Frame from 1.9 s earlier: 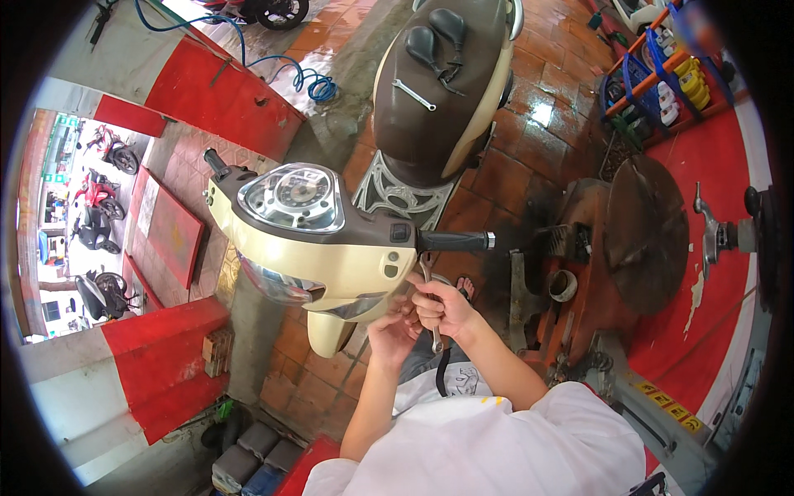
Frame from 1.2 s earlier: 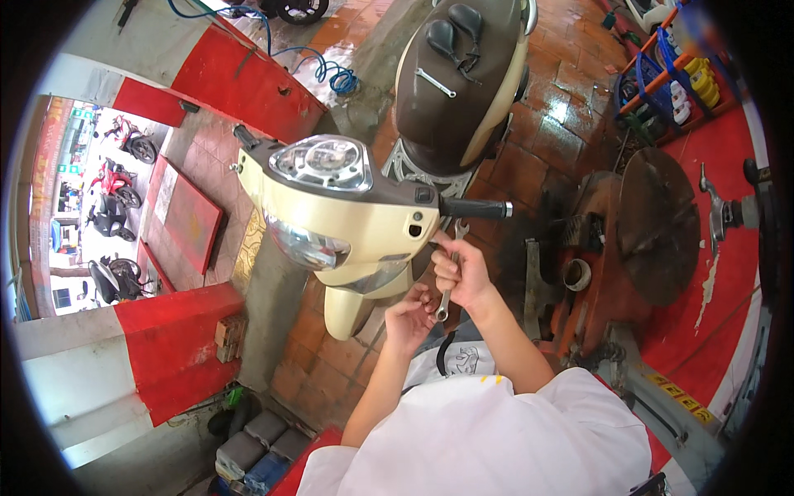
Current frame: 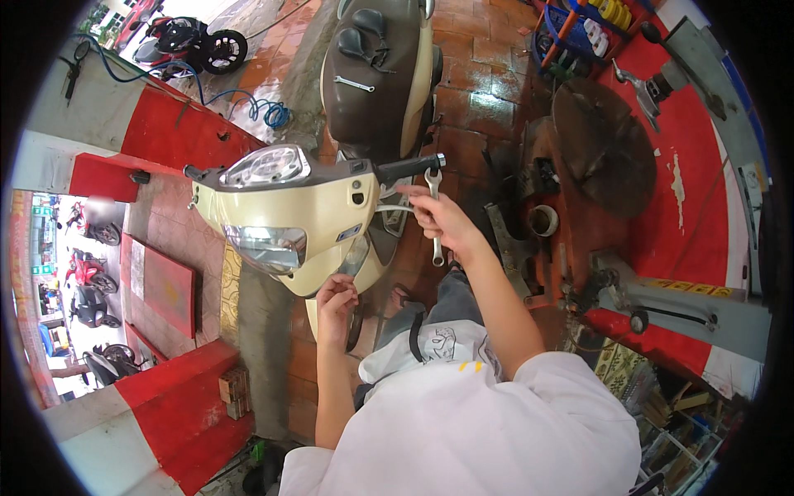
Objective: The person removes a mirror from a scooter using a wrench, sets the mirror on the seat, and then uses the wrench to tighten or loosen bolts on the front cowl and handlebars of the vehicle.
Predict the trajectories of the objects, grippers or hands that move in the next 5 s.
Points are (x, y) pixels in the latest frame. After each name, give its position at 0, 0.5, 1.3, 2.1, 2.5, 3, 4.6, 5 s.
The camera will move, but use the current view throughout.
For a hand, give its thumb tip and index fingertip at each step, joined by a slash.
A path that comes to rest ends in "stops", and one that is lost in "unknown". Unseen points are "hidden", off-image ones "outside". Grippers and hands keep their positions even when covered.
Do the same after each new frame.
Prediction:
silver combination wrench: (435, 217) (401, 234) (373, 242) (356, 248) (368, 252) (366, 246) (386, 223) (398, 211)
left hand: (352, 293)/(351, 279) (351, 250)/(340, 227) (357, 242)/(343, 235) (343, 253)/(336, 225) (344, 258)/(346, 232) (347, 271)/(351, 253) (411, 247)/(379, 228) (423, 228)/(396, 212)
right hand: (414, 202)/(399, 192) (377, 244)/(368, 226) (368, 246)/(350, 217) (358, 253)/(358, 215) (367, 256)/(362, 219) (365, 243)/(363, 219) (378, 234)/(379, 222) (405, 219)/(391, 201)

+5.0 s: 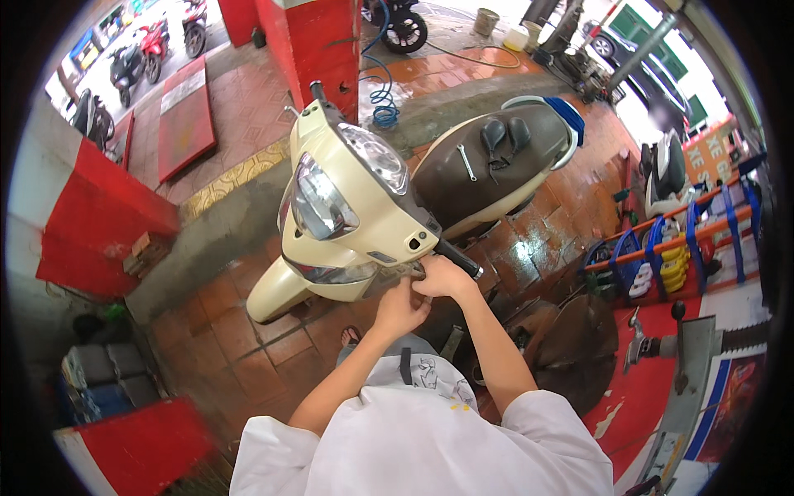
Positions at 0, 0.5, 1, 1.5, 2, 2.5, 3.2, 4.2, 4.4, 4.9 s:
silver combination wrench: (416, 273) (414, 271) (417, 279) (420, 286) (400, 302) (397, 296) (393, 297) (385, 301) stops
left hand: (422, 300)/(415, 272) (405, 271)/(410, 259) (410, 286)/(412, 282) (404, 278)/(408, 279) (383, 279)/(389, 283) (386, 275)/(391, 280) (384, 277)/(391, 280) (376, 280)/(382, 286) stops
right hand: (416, 283)/(416, 262) (417, 283)/(416, 263) (428, 294)/(420, 265) (435, 295)/(421, 265) (412, 279)/(411, 259) (399, 273)/(401, 260) stops

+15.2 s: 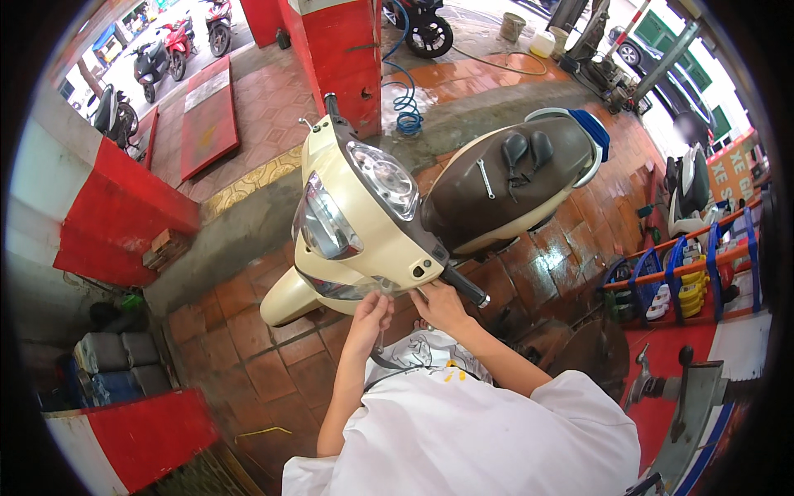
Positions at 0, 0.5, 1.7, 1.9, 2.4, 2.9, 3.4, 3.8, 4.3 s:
silver combination wrench: (382, 319) (382, 317) (384, 315) (384, 316) (383, 314) (383, 315) (382, 313) (380, 301) (466, 348)
left hand: (384, 297)/(391, 301) (384, 295)/(390, 300) (386, 294)/(391, 298) (386, 294)/(391, 298) (386, 293)/(392, 297) (386, 292)/(391, 297) (388, 292)/(393, 296) (396, 302)/(394, 312) (434, 318)/(429, 297)
right hand: (413, 293)/(414, 285) (413, 296)/(413, 283) (412, 299)/(418, 282) (414, 296)/(417, 285) (415, 300)/(417, 285) (411, 302)/(416, 284) (418, 310)/(423, 283) (430, 314)/(431, 292) (443, 340)/(436, 341)

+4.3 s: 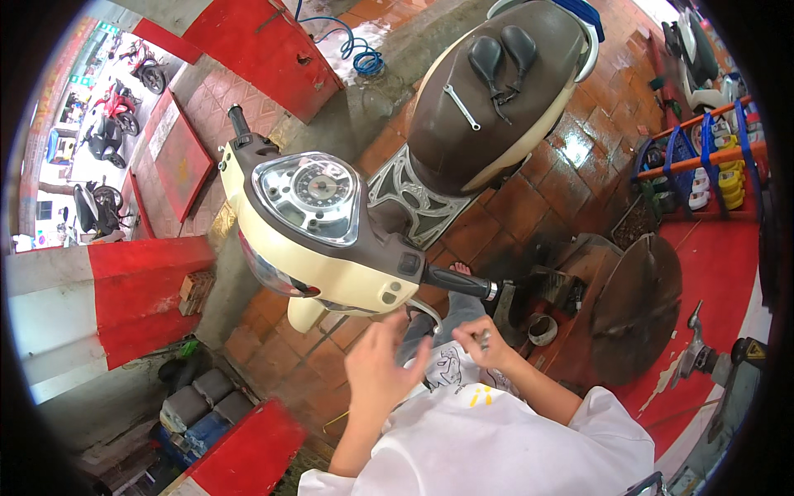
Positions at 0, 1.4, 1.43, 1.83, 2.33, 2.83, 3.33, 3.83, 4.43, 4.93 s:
silver combination wrench: (483, 340) (406, 309) (405, 309) (401, 308) (402, 307) (403, 303) (405, 296) (410, 294) (414, 293) (424, 290)
left hand: (424, 339)/(412, 318) (374, 325)/(370, 295) (374, 325)/(372, 294) (369, 342)/(376, 313) (373, 350)/(381, 324) (375, 354)/(381, 331) (391, 365)/(397, 348) (396, 370)/(400, 356) (404, 372)/(406, 360) (406, 368)/(403, 359)
right hand: (454, 338)/(448, 340) (413, 315)/(392, 288) (412, 314)/(392, 288) (412, 311)/(392, 288) (410, 315)/(402, 296) (406, 309)/(410, 299) (408, 296)/(413, 292) (412, 292)/(421, 286) (415, 290)/(426, 285) (425, 285)/(431, 281)

